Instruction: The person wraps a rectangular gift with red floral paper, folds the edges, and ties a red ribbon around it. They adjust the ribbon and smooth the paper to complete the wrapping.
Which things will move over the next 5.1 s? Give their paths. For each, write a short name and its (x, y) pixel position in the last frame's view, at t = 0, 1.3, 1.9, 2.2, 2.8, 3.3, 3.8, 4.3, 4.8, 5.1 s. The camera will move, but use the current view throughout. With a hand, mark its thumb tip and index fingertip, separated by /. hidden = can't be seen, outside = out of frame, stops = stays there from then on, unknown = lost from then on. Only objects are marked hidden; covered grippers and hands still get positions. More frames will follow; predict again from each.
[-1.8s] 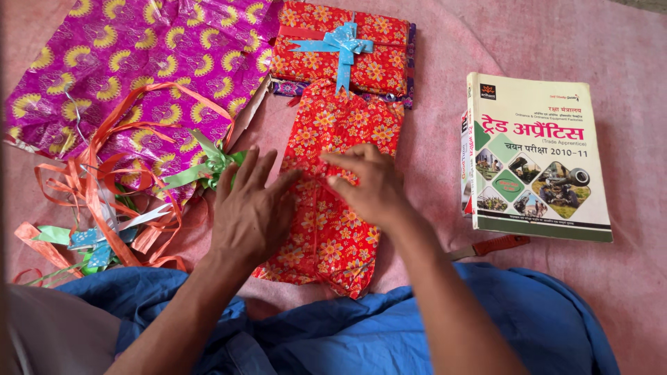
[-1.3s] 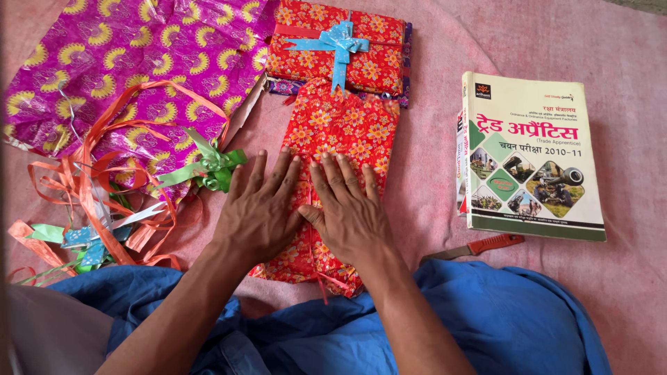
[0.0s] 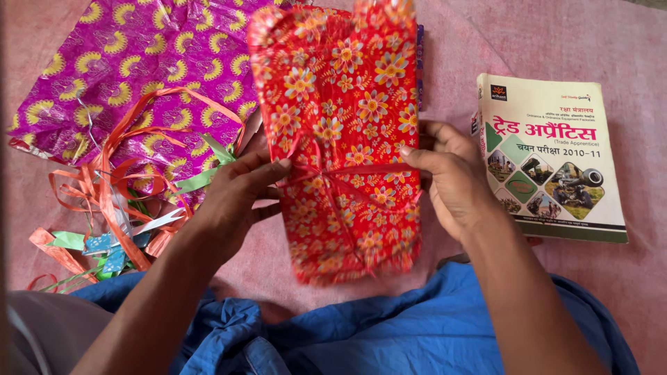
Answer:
red floral gift package with thin red ribbon and open ends: (342, 151) (333, 143) (331, 132) (335, 131) (346, 118) (351, 117) (352, 117) (348, 104) (352, 108) (353, 108)
left hand: (285, 163)/(288, 161) (273, 174)/(269, 123) (257, 178)/(269, 141) (271, 190)/(278, 160) (301, 200)/(299, 157) (304, 228)/(300, 181) (311, 232)/(304, 181) (304, 207)/(303, 158) (303, 208)/(313, 186) (294, 208)/(292, 170)
right hand: (406, 148)/(404, 126) (391, 138)/(399, 118) (402, 171)/(388, 143) (355, 190)/(366, 155) (371, 186)/(386, 150) (363, 212)/(381, 178) (360, 224)/(381, 186) (369, 213)/(380, 168) (385, 216)/(372, 202) (377, 215)/(366, 191)

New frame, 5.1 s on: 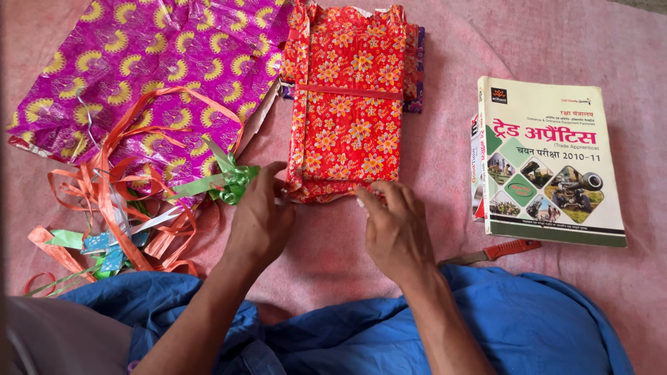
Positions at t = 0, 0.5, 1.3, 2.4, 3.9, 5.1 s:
red floral gift package with thin red ribbon and open ends: (348, 104) (345, 103) (339, 108) (346, 110) (340, 118) (343, 117)
left hand: (288, 206)/(286, 168) (291, 190)/(281, 188) (285, 193)/(262, 170) (292, 197)/(276, 189) (273, 206)/(273, 198) (308, 237)/(305, 199)
right hand: (372, 213)/(361, 188) (379, 207)/(381, 173) (386, 193)/(396, 167) (333, 239)/(338, 203) (339, 225)/(336, 203) (329, 235)/(335, 201)

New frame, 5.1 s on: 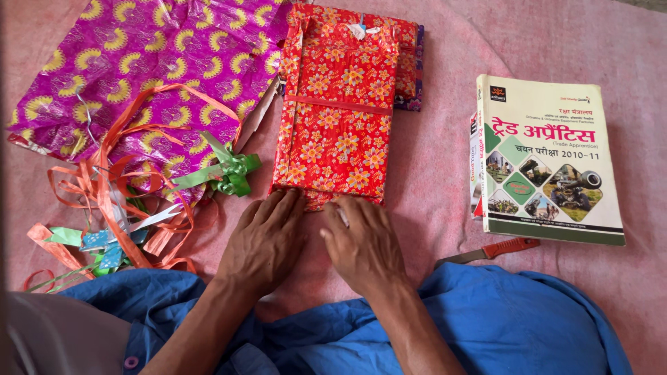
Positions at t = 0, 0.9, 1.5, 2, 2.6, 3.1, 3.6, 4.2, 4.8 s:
red floral gift package with thin red ribbon and open ends: (337, 116) (334, 115) (343, 112) (340, 112) (353, 138) (355, 105) (355, 91) (358, 139) (330, 223)
left hand: (302, 235)/(299, 197) (284, 232)/(284, 201) (277, 221)/(284, 194) (277, 209)/(269, 166) (306, 226)/(310, 198) (318, 159)/(310, 75) (337, 108)/(324, 59) (304, 104)/(302, 88) (288, 184)/(260, 164)
right hand: (323, 233)/(329, 200) (345, 222)/(350, 199) (361, 223)/(363, 196) (385, 211)/(403, 175) (415, 181)/(426, 169) (438, 100)/(476, 27) (427, 108)/(546, 19) (410, 112)/(416, 117) (358, 186)/(384, 185)

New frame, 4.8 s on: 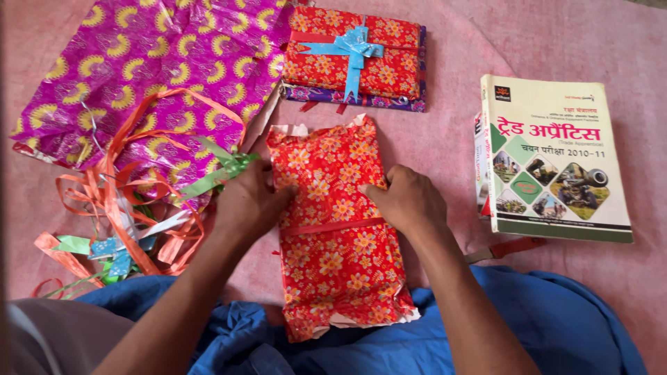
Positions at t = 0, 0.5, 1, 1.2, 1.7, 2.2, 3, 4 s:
left hand: (294, 187)/(266, 168) (297, 191)/(271, 143) (295, 169)/(276, 133) (305, 178)/(282, 135) (312, 178)/(287, 135) (313, 175)/(289, 133) (308, 171)/(295, 148) (314, 137)/(307, 116)
right hand: (364, 189)/(389, 187) (331, 174)/(311, 139) (325, 156)/(312, 136) (329, 169)/(314, 134) (330, 179)/(327, 110) (342, 153)/(360, 132) (364, 123)/(369, 116) (377, 129)/(379, 119)

